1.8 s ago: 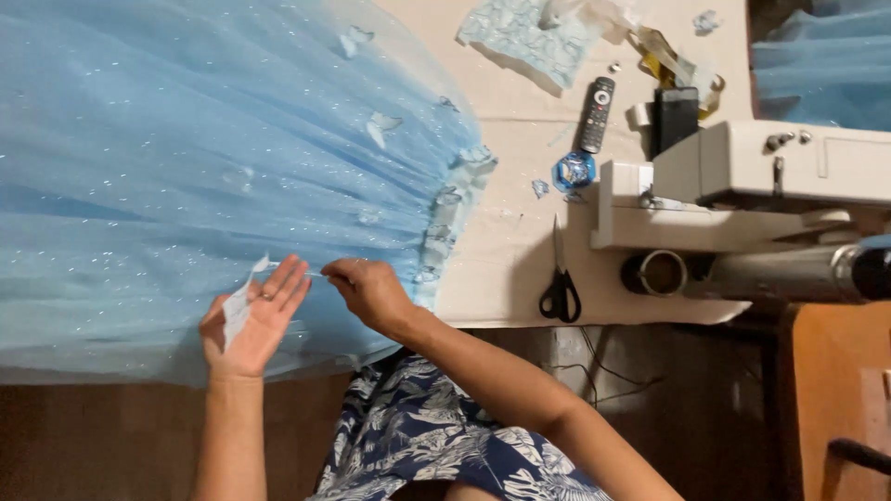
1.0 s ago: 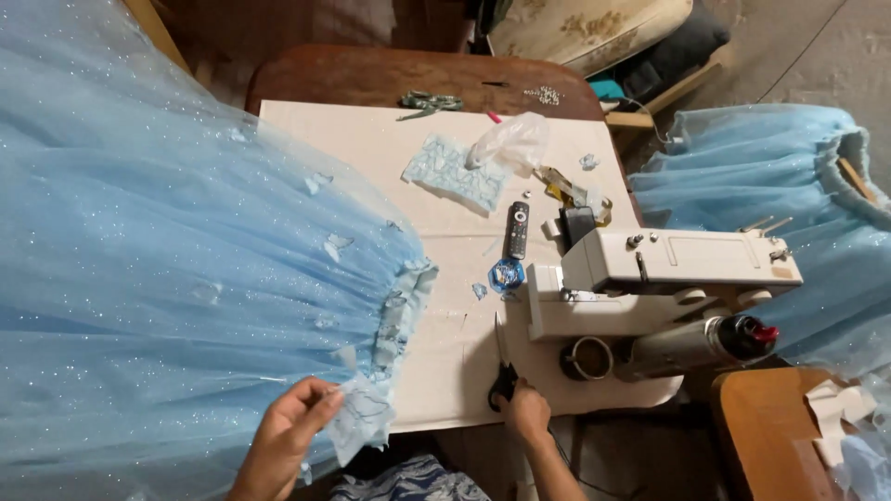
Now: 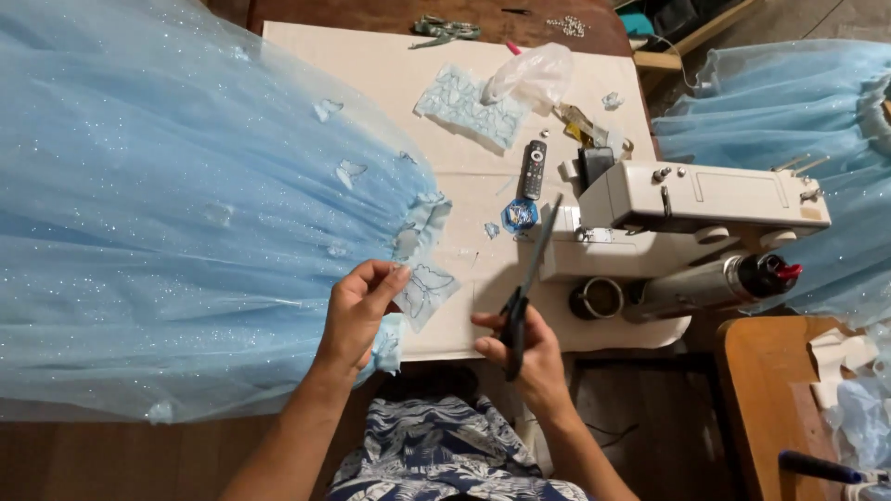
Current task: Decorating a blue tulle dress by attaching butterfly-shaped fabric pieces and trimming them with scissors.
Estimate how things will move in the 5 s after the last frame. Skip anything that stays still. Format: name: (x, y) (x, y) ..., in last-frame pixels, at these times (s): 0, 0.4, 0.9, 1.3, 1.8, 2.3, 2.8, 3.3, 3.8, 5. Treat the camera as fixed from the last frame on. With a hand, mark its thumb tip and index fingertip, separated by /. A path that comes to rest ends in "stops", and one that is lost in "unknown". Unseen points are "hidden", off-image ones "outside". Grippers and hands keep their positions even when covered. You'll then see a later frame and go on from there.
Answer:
black-handled scissors: (523, 292) (545, 248) (546, 250) (531, 361) (504, 350) (499, 340) (502, 328) (495, 345) (485, 341) (497, 314)
small butterfly-print fabric piece: (425, 292) (477, 292) (472, 286) (417, 259) (414, 254) (414, 262) (427, 260) (403, 275) (394, 275) (402, 274)
left hand: (405, 271)/(404, 275) (461, 281)/(457, 283) (471, 295)/(461, 295) (421, 270)/(415, 274) (429, 270)/(418, 246) (431, 267)/(424, 245) (425, 264)/(420, 250) (406, 272)/(397, 273) (403, 272)/(399, 299) (405, 274)/(404, 261)
right hand: (475, 343)/(493, 321) (488, 299)/(509, 283) (503, 307)/(512, 294) (545, 393)/(531, 411) (530, 375)/(511, 398) (530, 366)/(509, 389) (527, 365)/(508, 383) (533, 369)/(519, 398) (524, 364)/(514, 392) (489, 358)/(527, 329)

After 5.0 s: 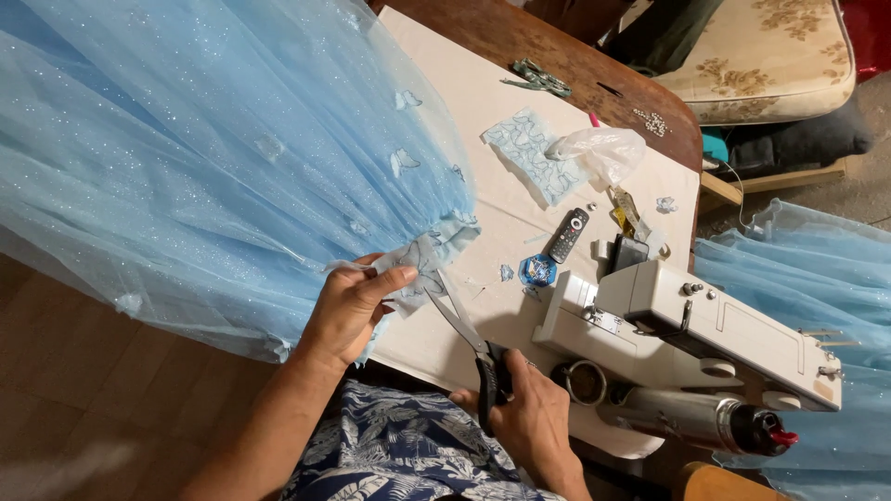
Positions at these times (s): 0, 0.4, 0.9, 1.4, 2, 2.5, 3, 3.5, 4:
black-handled scissors: (482, 349) (482, 347) (483, 339) (493, 333) (494, 334) (520, 322) (558, 290) (551, 292) (459, 386)
small butterfly-print fabric piece: (408, 273) (407, 273) (410, 279) (415, 286) (415, 286) (431, 290) (466, 303) (462, 318) (426, 277)
left hand: (411, 274)/(415, 262) (413, 281)/(404, 260) (415, 283)/(402, 254) (416, 279)/(401, 255) (417, 281)/(402, 259) (425, 289)/(410, 269) (383, 269)/(386, 280) (449, 311)/(445, 314) (412, 275)/(406, 286)
right hand: (453, 390)/(501, 379) (456, 385)/(499, 376) (467, 372)/(507, 364) (479, 363)/(523, 359) (478, 363)/(525, 362) (478, 363)/(485, 349) (494, 317)/(513, 310) (491, 328)/(504, 324) (484, 422)/(466, 452)

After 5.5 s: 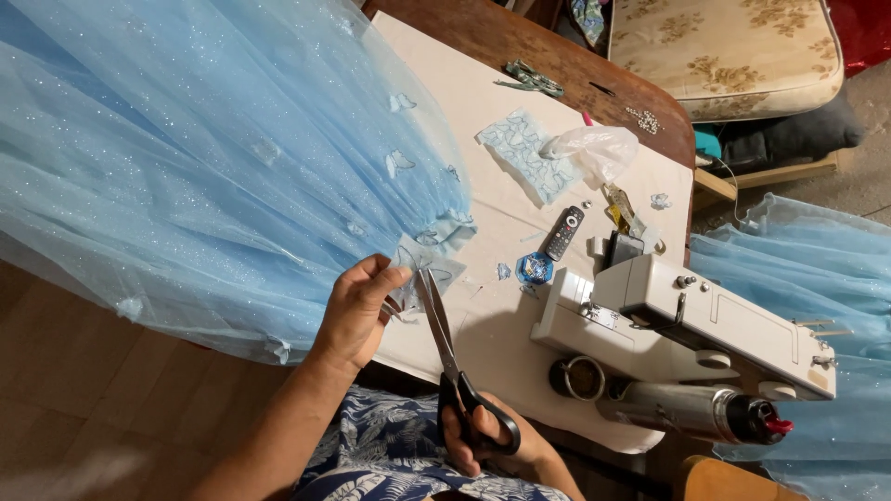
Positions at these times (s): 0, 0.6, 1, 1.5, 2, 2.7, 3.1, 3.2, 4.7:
black-handled scissors: (451, 369) (476, 342) (482, 337) (487, 337) (523, 324) (516, 301) (441, 365) (438, 359) (439, 343)
small butterfly-print fabric piece: (423, 271) (420, 270) (421, 274) (420, 276) (429, 286) (436, 316) (409, 262) stops
left hand: (406, 272)/(397, 276) (408, 277)/(401, 271) (411, 282)/(392, 252) (412, 285)/(390, 250) (415, 291)/(404, 264) (441, 321)/(435, 313) (415, 273)/(416, 264) (418, 276)/(415, 269) (423, 284)/(426, 264)
right hand: (475, 409)/(456, 430) (453, 380)/(495, 367) (467, 370)/(507, 361) (475, 366)/(518, 364) (491, 363)/(488, 356) (457, 345)/(474, 332) (433, 424)/(423, 411) (428, 418)/(420, 402) (424, 388)/(424, 400)

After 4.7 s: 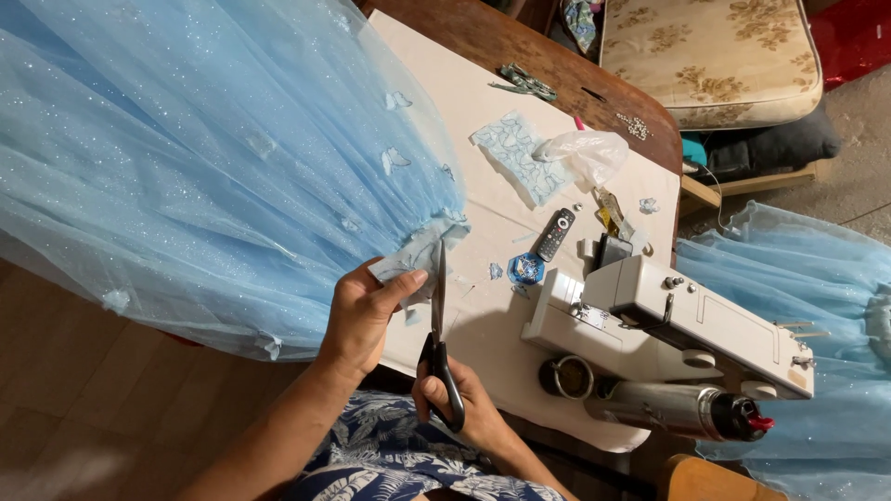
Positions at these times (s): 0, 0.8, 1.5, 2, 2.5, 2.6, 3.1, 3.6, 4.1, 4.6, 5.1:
black-handled scissors: (437, 337) (442, 332) (449, 328) (453, 323) (445, 329) (444, 330) (441, 332) (440, 335) (437, 333) (442, 330) (445, 327)
small butterfly-print fabric piece: (414, 260) (418, 284) (429, 283) (429, 280) (426, 282) (425, 283) (416, 285) (413, 290) (411, 289) (421, 294) (425, 293)
left hand: (422, 278)/(426, 258) (424, 296)/(424, 282) (436, 299)/(438, 284) (439, 296)/(440, 266) (431, 296)/(439, 278) (430, 296)/(438, 277) (426, 293)/(428, 273) (424, 297)/(417, 289) (421, 299)/(421, 282) (429, 300)/(419, 294) (433, 300)/(421, 293)
right hand: (422, 382)/(421, 394) (436, 383)/(433, 384) (438, 374)/(423, 371) (439, 368)/(424, 368) (437, 376)/(423, 375) (437, 377)/(422, 375) (434, 380)/(427, 381) (437, 389)/(430, 384) (436, 389)/(435, 386) (436, 381)/(424, 374) (436, 373)/(421, 367)

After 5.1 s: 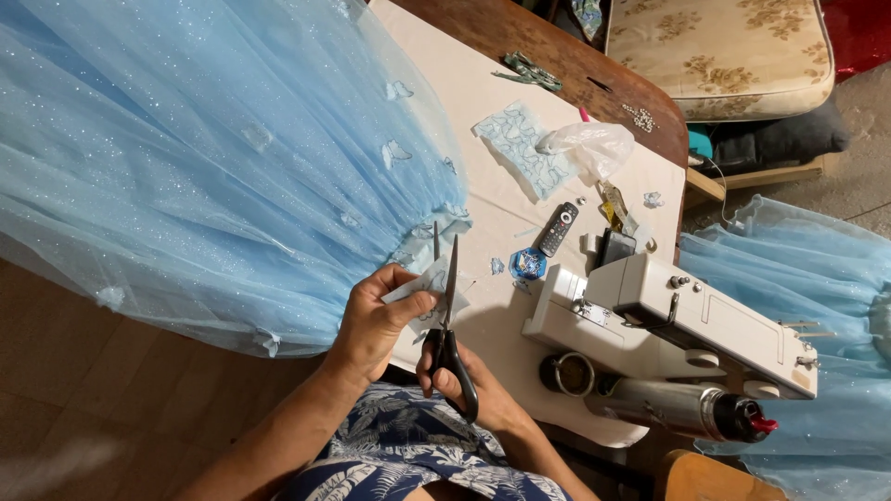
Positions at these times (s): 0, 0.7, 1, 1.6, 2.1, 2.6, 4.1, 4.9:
small butterfly-print fabric piece: (426, 292) (421, 287) (419, 287) (420, 290) (425, 289) (426, 290) (410, 266) (415, 273)
left hand: (433, 299)/(421, 292) (429, 286)/(417, 278) (431, 288)/(420, 284) (431, 290)/(418, 287) (434, 294)/(418, 291) (434, 292)/(422, 289) (423, 280)/(402, 257) (425, 288)/(403, 266)

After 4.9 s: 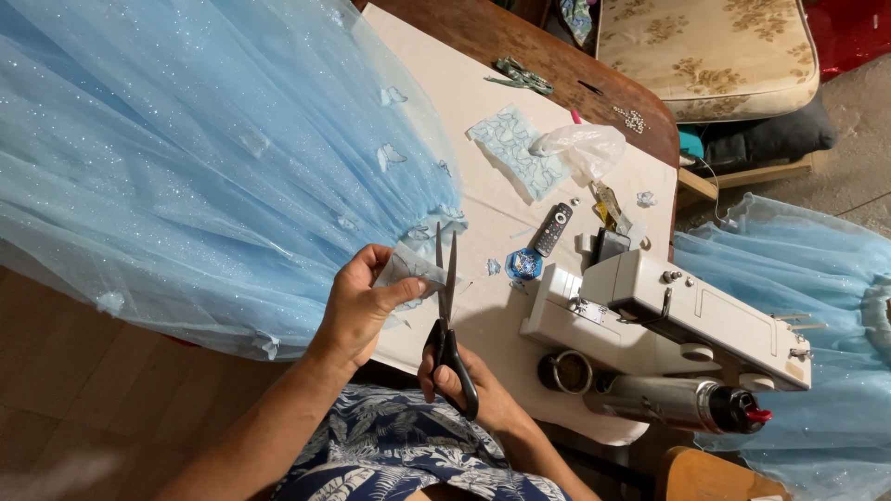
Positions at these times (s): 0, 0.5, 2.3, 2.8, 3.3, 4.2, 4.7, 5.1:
black-handled scissors: (444, 326) (445, 321) (527, 354) (522, 355) (524, 347) (481, 335) (472, 336) (468, 336)
small butterfly-print fabric piece: (412, 273) (413, 273) (503, 307) (503, 307) (503, 307) (448, 278) (436, 292) (434, 329)
right hand: (435, 371)/(425, 370) (436, 369)/(425, 371) (514, 383)/(497, 391) (513, 392)/(502, 384) (513, 375)/(490, 388) (465, 379)/(449, 381) (457, 375)/(445, 379) (454, 374)/(442, 380)

